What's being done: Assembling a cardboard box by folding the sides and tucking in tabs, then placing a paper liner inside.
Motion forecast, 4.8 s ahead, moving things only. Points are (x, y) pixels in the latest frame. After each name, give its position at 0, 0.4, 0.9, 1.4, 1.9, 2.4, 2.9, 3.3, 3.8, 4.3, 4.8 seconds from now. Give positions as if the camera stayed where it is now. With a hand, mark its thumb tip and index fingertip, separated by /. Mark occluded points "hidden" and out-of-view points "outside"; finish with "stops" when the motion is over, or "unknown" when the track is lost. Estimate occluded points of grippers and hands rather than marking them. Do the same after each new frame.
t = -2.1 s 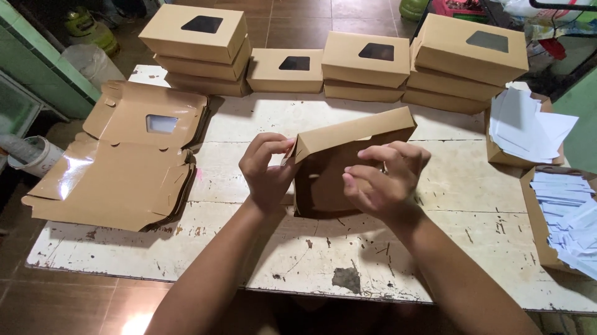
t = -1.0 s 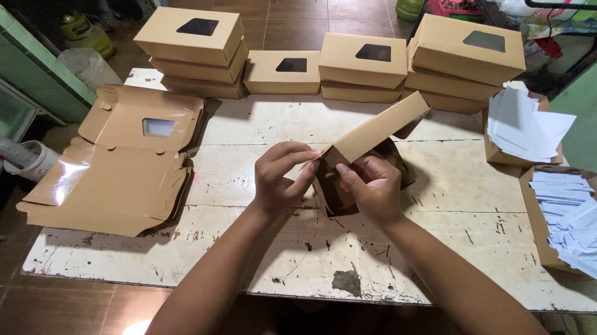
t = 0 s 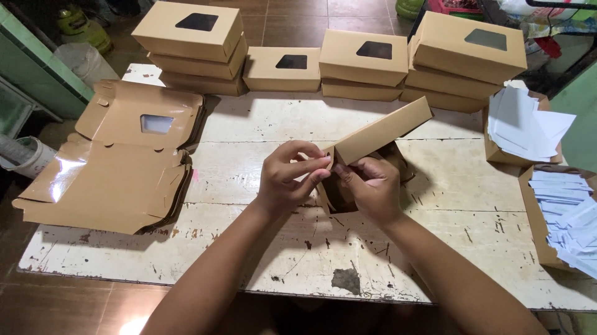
brown cardboard box with window lid: (369, 156) (370, 157) (369, 155) (352, 143) (343, 139) (346, 133) (351, 136) (339, 135) (317, 145) (323, 149) (330, 141)
left hand: (328, 168)/(329, 161) (332, 169)/(330, 164) (331, 166)/(336, 160) (318, 158)/(289, 113) (307, 144)/(281, 104) (317, 148)/(292, 113) (332, 162)/(297, 119) (325, 152)/(290, 111) (272, 124)/(239, 115) (298, 157)/(255, 110) (297, 131)/(289, 114)
right hand: (331, 162)/(335, 166) (336, 169)/(335, 174) (340, 164)/(343, 173) (326, 171)/(332, 149) (338, 214)/(321, 181) (343, 193)/(333, 172) (330, 192)/(342, 194) (326, 191)/(335, 197) (315, 202)/(324, 180) (314, 206)/(328, 186) (309, 190)/(313, 173)

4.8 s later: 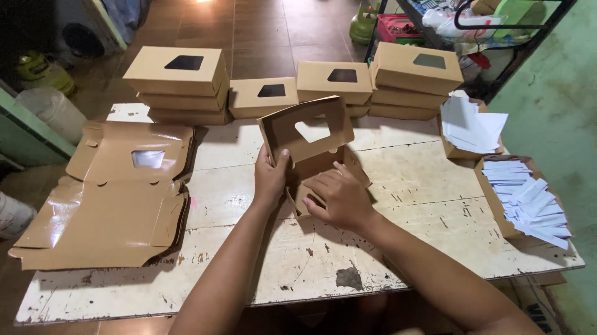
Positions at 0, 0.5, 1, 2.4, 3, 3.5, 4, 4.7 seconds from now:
brown cardboard box with window lid: (315, 156) (317, 157) (310, 164) (302, 153) (316, 156) (297, 174) (296, 170) (311, 169)
white paper liner sheet: hidden hidden hidden (299, 186) (303, 197) (313, 193) stops
narrow white paper strip: hidden hidden hidden hidden hidden hidden (530, 235) (333, 195)
left hand: (285, 151)/(275, 136) (290, 159)/(284, 142) (286, 161)/(281, 148) (278, 154)/(273, 135) (285, 156)/(280, 135) (278, 167)/(274, 152) (280, 162)/(276, 149) (285, 163)/(280, 145)
right hand: (303, 202)/(304, 186) (309, 191)/(307, 190) (450, 118)/(447, 113) (321, 193)/(320, 196) (320, 210)/(307, 201) (479, 139)/(477, 143) (528, 241)/(523, 233) (344, 193)/(346, 195)

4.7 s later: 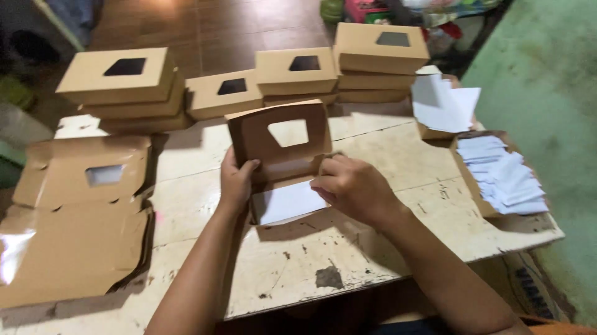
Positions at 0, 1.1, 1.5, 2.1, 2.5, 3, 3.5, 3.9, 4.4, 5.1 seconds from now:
brown cardboard box with window lid: (285, 163) (269, 150) (275, 151) (277, 158) (283, 158) (284, 165) (297, 155) (302, 158) (304, 158) (308, 152)
narrow white paper strip: (308, 189) (283, 186) (283, 186) hidden hidden hidden hidden hidden hidden hidden
left hand: (256, 160)/(249, 142) (228, 149)/(213, 125) (238, 156)/(225, 132) (244, 172)/(238, 147) (265, 189)/(249, 159) (265, 184)/(271, 157) (268, 184)/(266, 175) (273, 187)/(269, 180) (276, 191)/(273, 184) (271, 183)/(271, 179)
right hand: (318, 186)/(320, 188) (311, 160)/(316, 149) (317, 151)/(316, 155) (323, 172)/(327, 133) (317, 173)/(308, 131) (301, 190)/(283, 160) (315, 181)/(302, 145) (306, 184)/(298, 150) (296, 193)/(291, 152) (293, 185)/(290, 149)

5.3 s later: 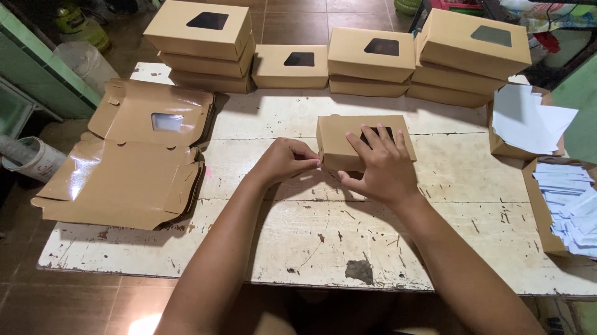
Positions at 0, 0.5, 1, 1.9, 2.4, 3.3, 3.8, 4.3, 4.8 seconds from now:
brown cardboard box with window lid: (364, 144) (363, 144) (363, 142) (353, 143) (341, 153) (342, 157) (339, 154) (338, 160) (360, 32)
left hand: (321, 166)/(320, 162) (321, 166)/(320, 163) (319, 164)/(318, 162) (323, 150)/(309, 116) (308, 150)/(308, 110) (317, 147)/(314, 137) (308, 141)/(308, 121) (284, 115)/(294, 125) (290, 121)/(300, 131)
right hand: (340, 174)/(346, 136) (339, 177)/(346, 135) (336, 171)/(347, 135) (377, 137)/(391, 111) (372, 147)/(382, 115) (383, 138)/(377, 123) (330, 181)/(336, 136) (340, 195)/(332, 143) (358, 75)/outside

